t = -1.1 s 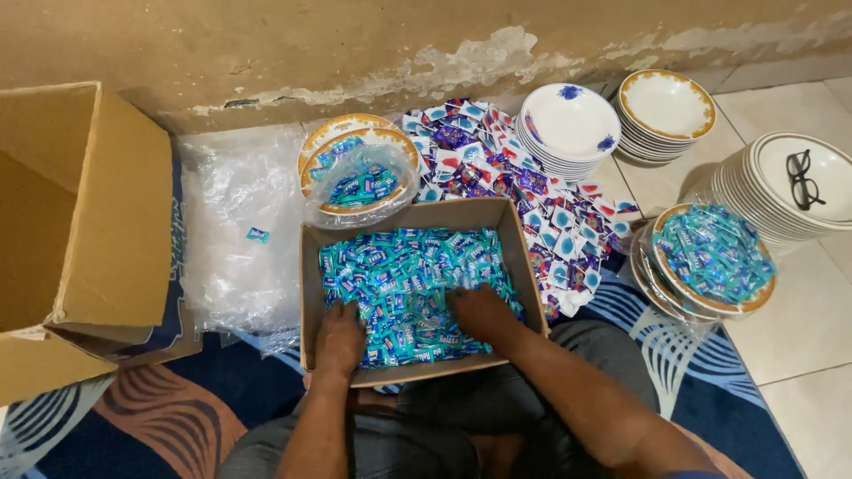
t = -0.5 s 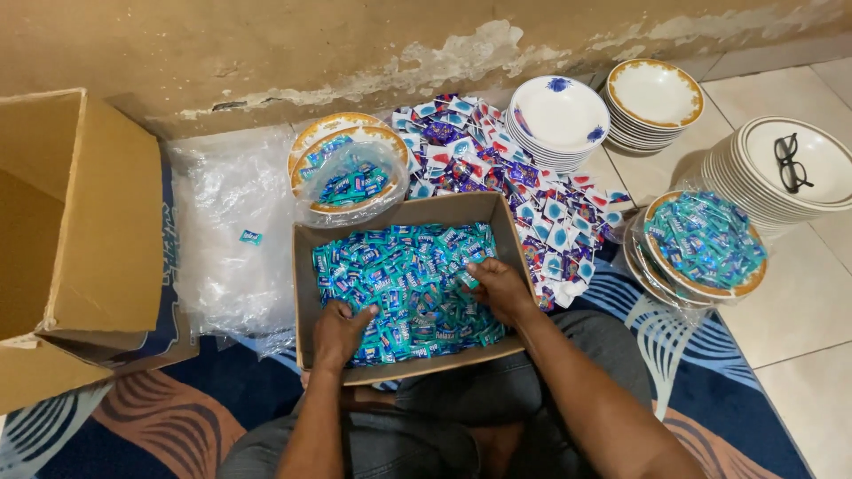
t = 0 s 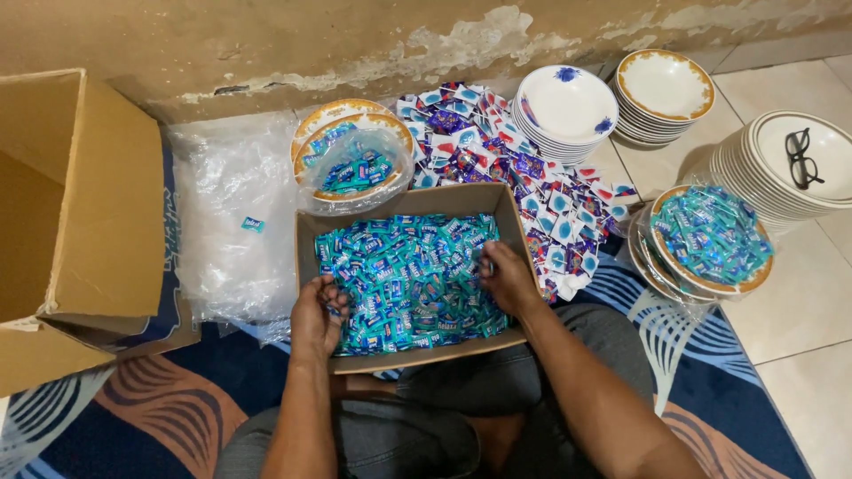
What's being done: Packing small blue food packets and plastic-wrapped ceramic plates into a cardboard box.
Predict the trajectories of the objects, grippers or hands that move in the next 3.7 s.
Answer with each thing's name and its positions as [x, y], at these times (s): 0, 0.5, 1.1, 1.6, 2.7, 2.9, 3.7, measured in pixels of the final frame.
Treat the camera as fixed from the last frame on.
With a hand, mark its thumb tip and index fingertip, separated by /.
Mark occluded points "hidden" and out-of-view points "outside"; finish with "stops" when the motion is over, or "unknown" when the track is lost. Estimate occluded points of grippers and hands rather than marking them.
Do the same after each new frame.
handful of small blue packets: hidden hidden hidden [310, 299] [349, 291] [349, 301] [338, 240]
handful of small blue packets: [486, 266] [488, 268] [490, 271] hidden [474, 273] [467, 271] [409, 238]
left hand: [321, 279]/[330, 279] [362, 295]/[369, 291] [374, 302]/[366, 303] [306, 287]/[297, 273] [357, 285]/[357, 288] [338, 290]/[343, 282] [288, 236]/[314, 225]
right hand: [487, 242]/[483, 252] [462, 288]/[462, 287] [485, 246]/[487, 253] [462, 297]/[467, 290] [478, 245]/[458, 253] [495, 232]/[451, 250] [437, 200]/[402, 211]

